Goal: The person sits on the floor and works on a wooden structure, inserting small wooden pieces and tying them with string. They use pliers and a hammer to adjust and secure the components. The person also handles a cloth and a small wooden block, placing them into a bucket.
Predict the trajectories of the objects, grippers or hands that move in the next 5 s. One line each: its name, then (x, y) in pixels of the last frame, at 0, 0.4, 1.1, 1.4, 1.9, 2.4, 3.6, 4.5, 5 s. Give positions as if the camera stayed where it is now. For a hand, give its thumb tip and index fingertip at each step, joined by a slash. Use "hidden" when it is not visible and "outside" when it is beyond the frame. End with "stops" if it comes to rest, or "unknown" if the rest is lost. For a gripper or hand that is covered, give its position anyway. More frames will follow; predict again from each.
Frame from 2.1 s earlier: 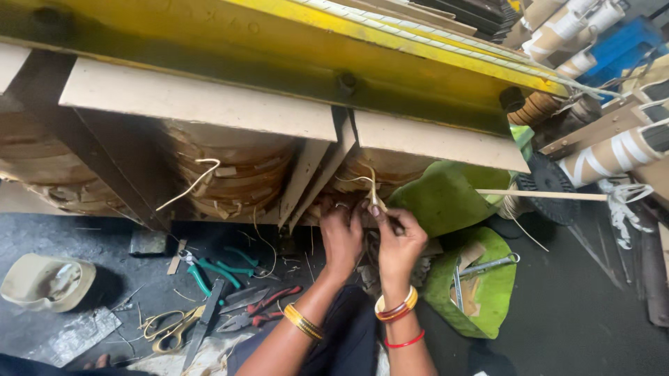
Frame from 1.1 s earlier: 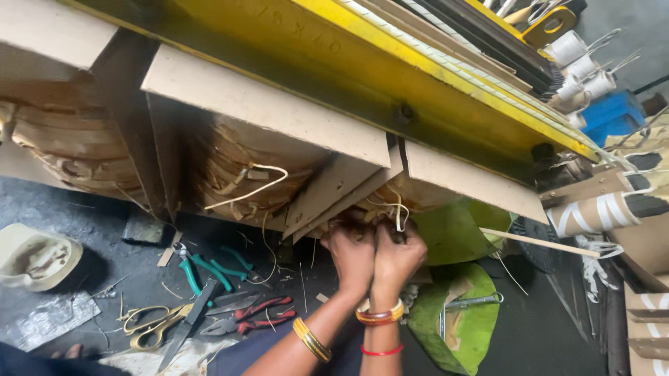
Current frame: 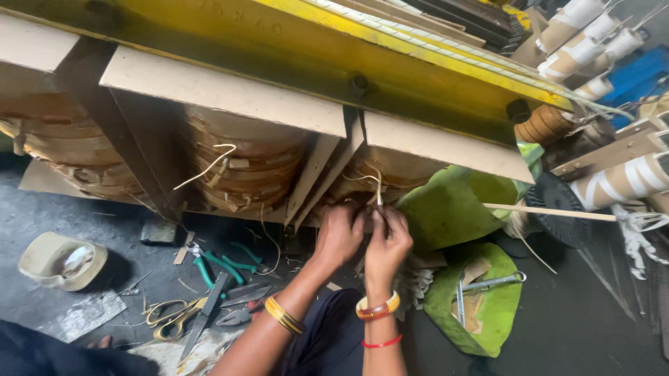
left hand: (366, 211)/(365, 206) (401, 227)/(389, 221) (353, 213)/(361, 204) (348, 205)/(347, 199) (351, 204)/(352, 202) (351, 203)/(354, 198) (351, 212)/(355, 204) (355, 211)/(350, 192) (360, 219)/(348, 207)
right hand: (377, 215)/(378, 208) (179, 301)/(175, 273) (158, 251)/(161, 227) (265, 245)/(277, 227) (349, 229)/(358, 216) (380, 239)/(393, 227) (374, 221)/(366, 210) (368, 204)/(361, 192) (381, 236)/(369, 217)

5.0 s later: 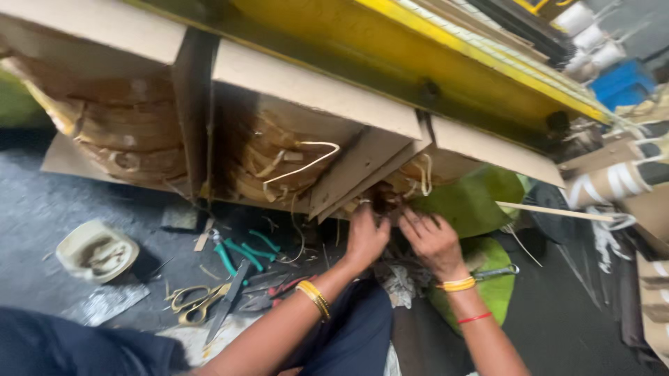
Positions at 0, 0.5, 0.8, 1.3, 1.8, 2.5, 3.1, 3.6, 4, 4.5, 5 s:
green cut-open jerrycan holding paper tubes: (19, 104) (19, 104) (19, 104) (19, 104) (19, 104) (19, 104) (19, 104) outside outside outside outside
left hand: (387, 216)/(374, 204) (321, 284)/(329, 279) (262, 200)/(263, 193) (265, 202)/(270, 194) (268, 203)/(275, 196) (269, 199)/(264, 197) (219, 227)/(225, 227) outside outside outside outside
right hand: (414, 234)/(404, 215) (399, 206)/(385, 189) (303, 239)/(304, 231) (270, 212)/(269, 206) (277, 198)/(284, 192) (314, 216)/(323, 207) (384, 174)/(414, 132) (264, 261)/(264, 241) (178, 310)/(170, 284) (9, 163)/outside (19, 40)/(40, 43)

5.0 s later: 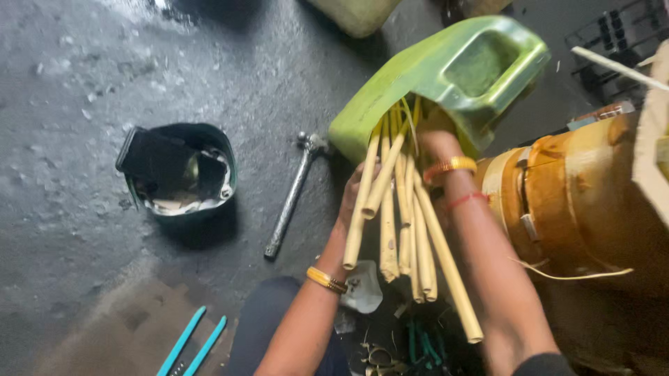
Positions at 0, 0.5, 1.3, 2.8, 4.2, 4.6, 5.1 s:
green cut-open jerrycan holding paper tubes: (439, 92) (429, 89) (424, 85) (381, 163) stops
left hand: (388, 184)/(387, 169) (391, 188)/(390, 178) (396, 184)/(401, 163) outside/(356, 298) outside/(258, 368) outside/(151, 363) outside
right hand: (425, 122)/(428, 125) (427, 93)/(434, 95) (440, 128)/(438, 136) (395, 356)/(372, 352) outside outside outside

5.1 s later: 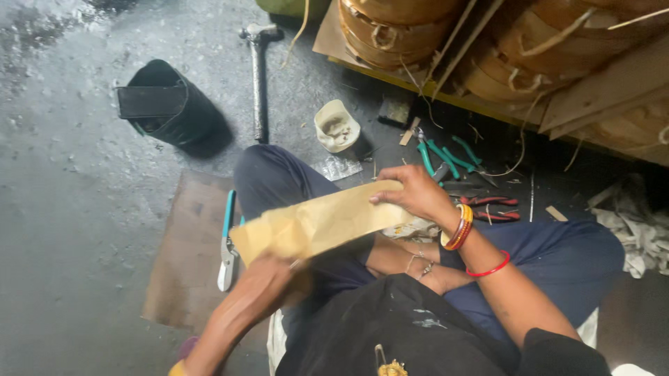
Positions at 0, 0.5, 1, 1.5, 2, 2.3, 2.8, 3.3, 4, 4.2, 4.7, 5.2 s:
large tan paper sheet: (319, 222) (318, 250) (336, 254) (289, 270) (418, 232) stops
narrow tan paper strip: hidden hidden hidden (430, 223) (561, 250) (582, 274) (572, 280) (567, 280) (566, 283) (567, 286) (569, 282) (589, 252)
left hand: (292, 278)/(301, 268) (345, 223)/(327, 219) (363, 218)/(355, 220) (368, 202)/(374, 212) (533, 230)/(515, 180) (553, 263)/(573, 216) (553, 251)/(557, 247) (546, 246)/(552, 255) (537, 255)/(536, 250) (536, 253)/(547, 255) (537, 256)/(549, 263) (523, 240)/(542, 241)
right hand: (371, 199)/(379, 190) (392, 207)/(400, 197) (449, 193)/(443, 191) (486, 207)/(482, 202) (599, 262)/(603, 253) (646, 287)/(637, 278) (627, 311)/(625, 307) (619, 318)/(605, 312) (618, 322)/(616, 322) (614, 325)/(609, 318) (616, 319)/(609, 312) (647, 321)/(641, 313)

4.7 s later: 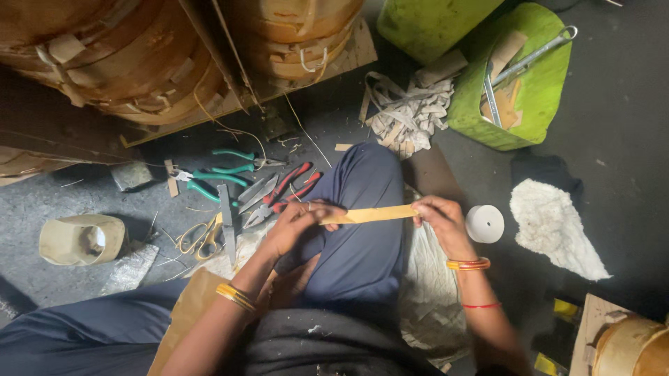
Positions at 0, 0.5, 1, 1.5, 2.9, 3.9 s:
narrow tan paper strip: (370, 214) (358, 185) (219, 271) outside (154, 294) (350, 158)
left hand: (330, 217)/(343, 216) (311, 213)/(323, 203) (189, 285)/(177, 260) outside (121, 238)/(131, 219) (298, 90)/(294, 86)
right hand: (420, 211)/(413, 209) (448, 184)/(442, 180) (241, 271)/(251, 270) (66, 273)/(44, 253) (164, 245)/(113, 247) (333, 95)/(323, 88)

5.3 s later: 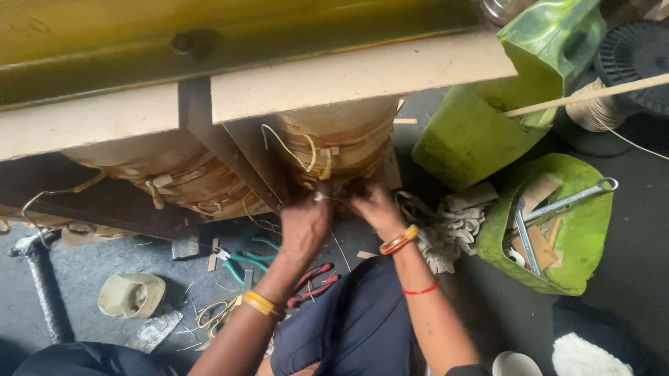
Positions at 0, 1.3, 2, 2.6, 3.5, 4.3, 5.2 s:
narrow tan paper strip: (347, 196) (423, 217) (343, 186) (316, 177) (317, 177) (343, 210) (366, 240)
left hand: (323, 198)/(323, 183) (334, 211)/(337, 196) (331, 201)/(319, 194) (340, 212)/(334, 198) (334, 201)/(327, 190) (346, 228)/(350, 223) (354, 214)/(352, 219)
right hand: (346, 198)/(337, 187) (361, 209)/(359, 207) (356, 206)/(349, 196) (346, 201)/(335, 191) (357, 194)/(353, 198) (351, 192)/(349, 192) (353, 196)/(337, 187)

